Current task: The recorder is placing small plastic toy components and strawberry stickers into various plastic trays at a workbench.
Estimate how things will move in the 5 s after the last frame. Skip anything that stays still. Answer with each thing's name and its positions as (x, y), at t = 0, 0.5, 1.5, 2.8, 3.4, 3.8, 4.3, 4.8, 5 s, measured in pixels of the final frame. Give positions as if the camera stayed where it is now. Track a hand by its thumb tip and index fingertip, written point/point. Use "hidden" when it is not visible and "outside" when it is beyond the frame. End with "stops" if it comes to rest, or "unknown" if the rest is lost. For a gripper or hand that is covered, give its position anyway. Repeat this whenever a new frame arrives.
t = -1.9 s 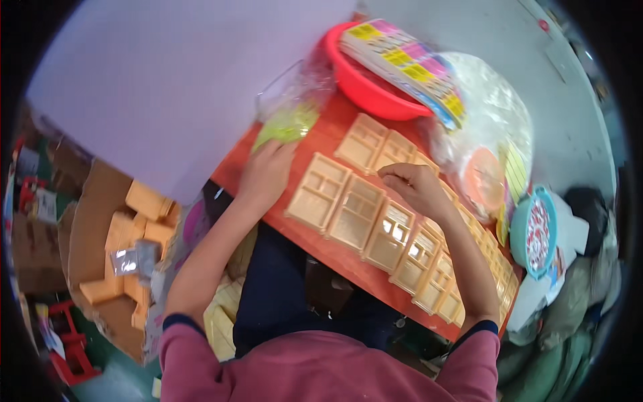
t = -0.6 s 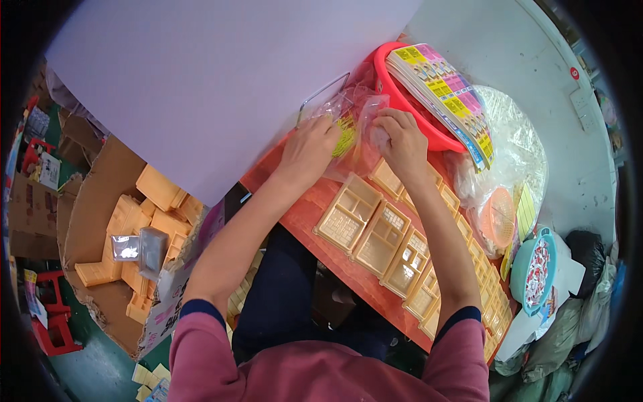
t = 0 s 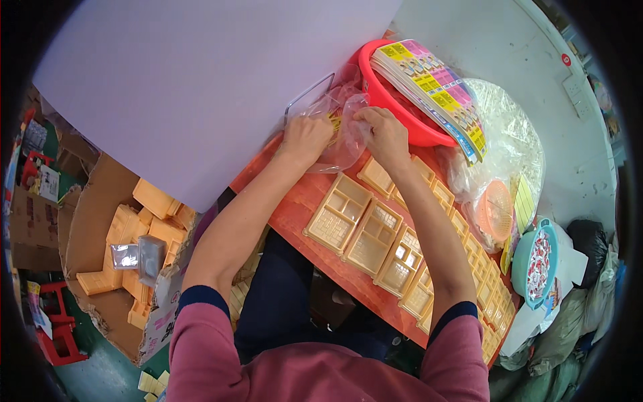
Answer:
clear plastic bag of green sticks: (340, 131) (322, 131) stops
bunch of green plastic sticks: (333, 122) (313, 85) (380, 151) (381, 240) (405, 251) (429, 272) (426, 277) (437, 282) (443, 278)
single green plastic stick: hidden hidden hidden hidden hidden (461, 241) (457, 215) (458, 221) (458, 221)
left hand: (318, 130)/(315, 126) (308, 90)/(308, 74) (370, 135)/(375, 134) (380, 220)/(387, 216) (409, 235)/(415, 231) (440, 254)/(442, 253) (436, 259)/(437, 256) (446, 264)/(450, 264) (449, 260)/(454, 260)
right hand: (362, 124)/(360, 118) (329, 124)/(327, 119) (395, 138)/(395, 133) (426, 165)/(427, 163) (446, 196)/(444, 191) (472, 228)/(463, 228) (458, 213)/(457, 208) (471, 239)/(471, 234) (480, 252)/(478, 250)

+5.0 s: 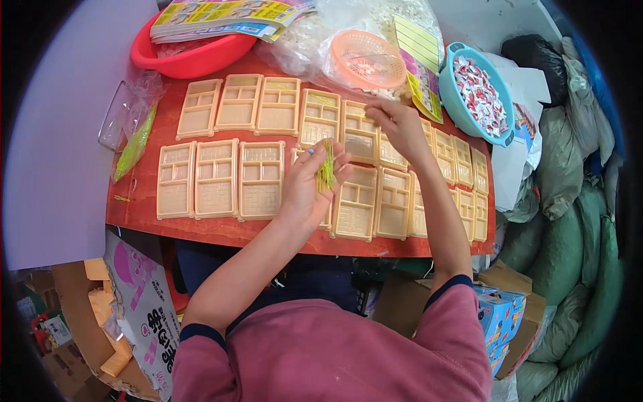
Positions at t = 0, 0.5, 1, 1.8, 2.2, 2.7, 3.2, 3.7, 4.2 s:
bunch of green plastic sticks: (327, 169) (356, 173) (361, 170) (379, 174) (381, 185) (384, 189) (388, 197) (396, 195) (396, 180)
single green plastic stick: hidden hidden hidden (403, 151) (424, 117) (419, 114) (438, 136) hidden hidden
left hand: (318, 146)/(329, 141) (346, 149)/(364, 143) (352, 144)/(370, 142) (365, 145)/(388, 144) (371, 157)/(393, 159) (376, 162)/(398, 165) (380, 170)/(402, 173) (389, 168)/(410, 171) (386, 153)/(408, 155)
right hand: (368, 113)/(368, 113) (366, 161)/(368, 168) (398, 118)/(397, 113) (398, 157)/(394, 166) (425, 122)/(426, 118) (426, 119)/(424, 117) (443, 137)/(442, 134) (463, 145)/(457, 141) (409, 187)/(411, 184)

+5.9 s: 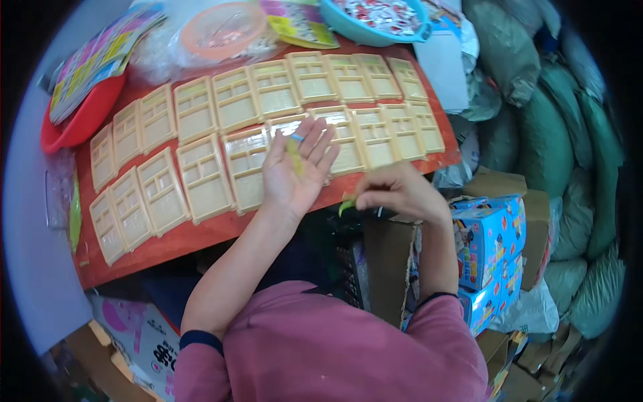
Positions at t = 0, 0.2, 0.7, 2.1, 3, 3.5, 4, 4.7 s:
bunch of green plastic sticks: (295, 157) (307, 163) (319, 168) hidden hidden hidden hidden hidden
bunch of green plastic sticks: hidden hidden hidden hidden hidden hidden (80, 206) (62, 215)
single green plastic stick: (348, 205) (377, 163) (416, 105) hidden hidden hidden hidden hidden
left hand: (278, 129)/(309, 121) (290, 134)/(321, 127) (302, 137)/(333, 131) (248, 224)/(289, 225) (112, 350)/(118, 350) (82, 257)/(81, 252) (78, 214)/(79, 212) (57, 211)/(66, 212)
right hand: (360, 201)/(361, 200) (416, 145)/(415, 141) (417, 112)/(416, 106) (390, 114)/(387, 105) (268, 164)/(266, 157) (174, 232)/(171, 226) (207, 226)/(205, 221) (148, 224)/(139, 209)

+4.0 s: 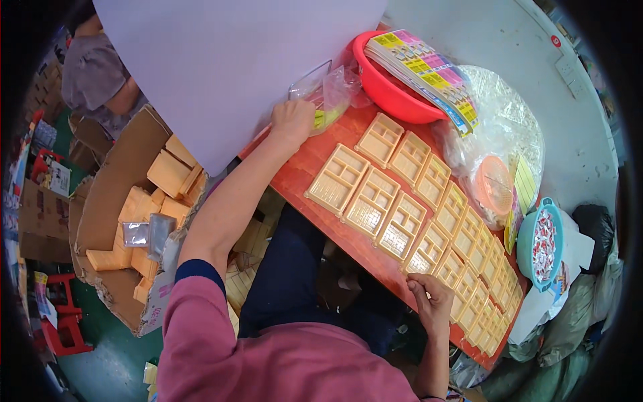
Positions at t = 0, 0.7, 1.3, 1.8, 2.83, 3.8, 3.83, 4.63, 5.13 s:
bunch of green plastic sticks: (312, 119) (319, 109) (405, 240) (418, 290) (404, 303) (399, 288) (398, 287) (398, 289) (392, 282)
left hand: (304, 119)/(303, 118) (324, 103)/(323, 114) (417, 223)/(413, 231) (431, 274)/(429, 280) (419, 289)/(416, 295) (411, 276)/(411, 282) (411, 275)/(412, 281) (412, 273)/(413, 278) (407, 265)/(408, 269)
right hand: (410, 282)/(412, 278) (407, 247)/(414, 233) (426, 241)/(417, 246) (481, 303)/(483, 300) (449, 281)/(445, 276) (425, 260)/(419, 263) (429, 257)/(422, 260) (439, 244)/(434, 247) (431, 245)/(429, 243)

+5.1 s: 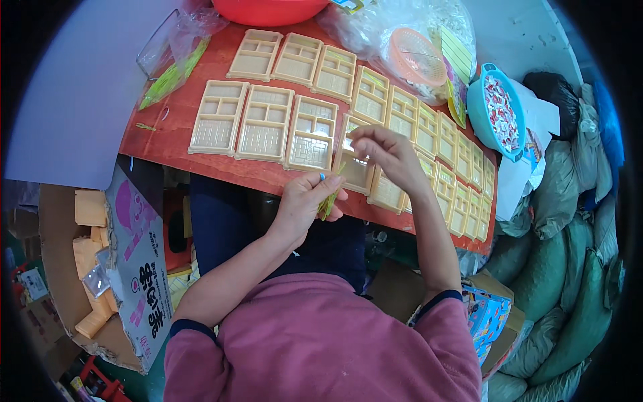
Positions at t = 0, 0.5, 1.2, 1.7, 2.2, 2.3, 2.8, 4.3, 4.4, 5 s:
bunch of green plastic sticks: (329, 201) (299, 195) (279, 170) (254, 172) (243, 168) (245, 164) (229, 176) (154, 74) hidden hidden
left hand: (336, 175)/(342, 179) (301, 164)/(311, 171) (261, 146)/(281, 137) (240, 152)/(256, 141) (219, 153)/(242, 136) (220, 151)/(243, 133) (207, 157)/(227, 140) (136, 53)/(147, 49) (112, 65)/(118, 53) unknown
right hand: (358, 143)/(355, 141) (338, 126)/(339, 123) (291, 168)/(300, 157) (298, 116)/(305, 114) (266, 133)/(269, 128) (257, 159)/(262, 154) (246, 116)/(254, 115) (279, 236)/(282, 231) (280, 240)/(282, 235) (273, 256)/(276, 248)

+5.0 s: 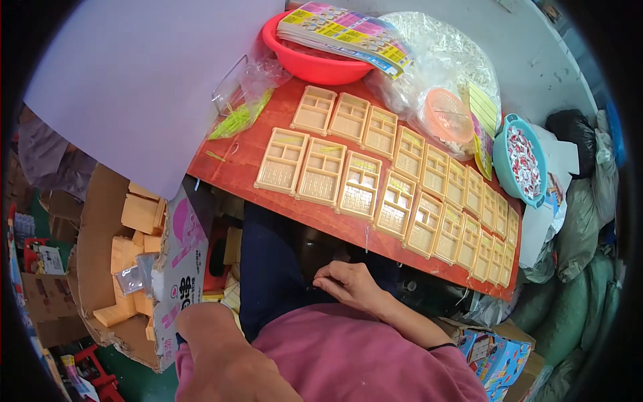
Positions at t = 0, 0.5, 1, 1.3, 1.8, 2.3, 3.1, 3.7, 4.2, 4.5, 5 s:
stack of colorful printed sheets: (347, 35) (347, 35) (347, 35) (347, 35) (344, 26) (341, 21) (347, 24) (343, 33) stops
bunch of small pink packets: hidden hidden hidden hidden hidden hidden (302, 29) (319, 99) (294, 123) (295, 123) (282, 132)
small pink packet: hidden hidden hidden hidden hidden hidden hidden (336, 91) (324, 93) stops
right hand: (318, 283)/(321, 277) (346, 150)/(346, 145) (334, 146)/(339, 144) (338, 117)/(340, 110) (344, 53)/(348, 48) (354, 42)/(358, 38) (345, 50)/(349, 44) (340, 78)/(340, 81) (333, 90)/(333, 90) (329, 94)/(332, 94) (321, 115)/(319, 116)

